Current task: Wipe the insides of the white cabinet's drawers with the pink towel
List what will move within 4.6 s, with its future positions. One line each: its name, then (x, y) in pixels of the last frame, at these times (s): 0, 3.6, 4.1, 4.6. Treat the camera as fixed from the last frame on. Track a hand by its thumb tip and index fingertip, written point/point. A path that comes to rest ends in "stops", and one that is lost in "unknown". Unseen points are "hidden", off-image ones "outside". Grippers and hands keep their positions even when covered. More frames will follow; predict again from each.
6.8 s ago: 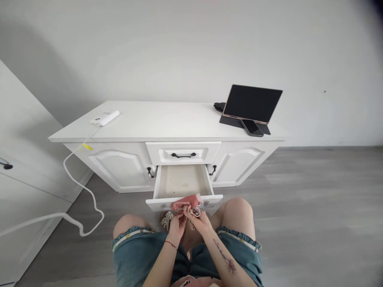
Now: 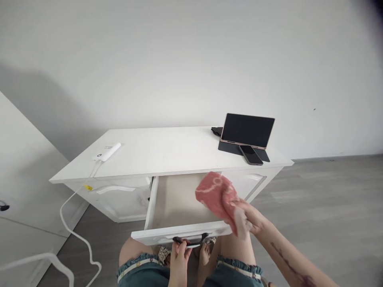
pink towel: hidden (190, 180) (194, 195) (198, 215)

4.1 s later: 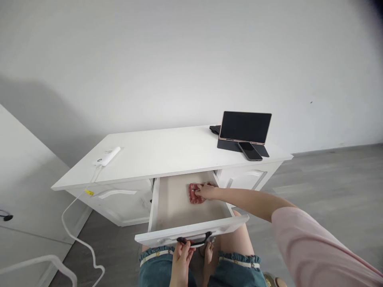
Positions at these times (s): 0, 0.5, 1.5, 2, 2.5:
pink towel: (195, 194) (200, 214) (173, 211) (151, 222) (207, 209)

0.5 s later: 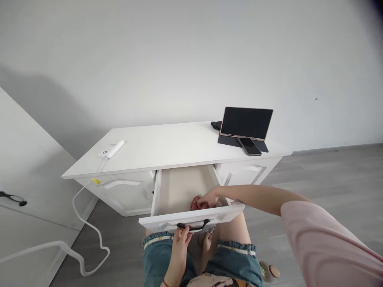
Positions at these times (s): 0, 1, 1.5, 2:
pink towel: (199, 204) (174, 199) (153, 209) (206, 199)
right hand: (209, 210)/(200, 209) (180, 213)/(171, 205) (159, 219)/(151, 216) (211, 206)/(204, 205)

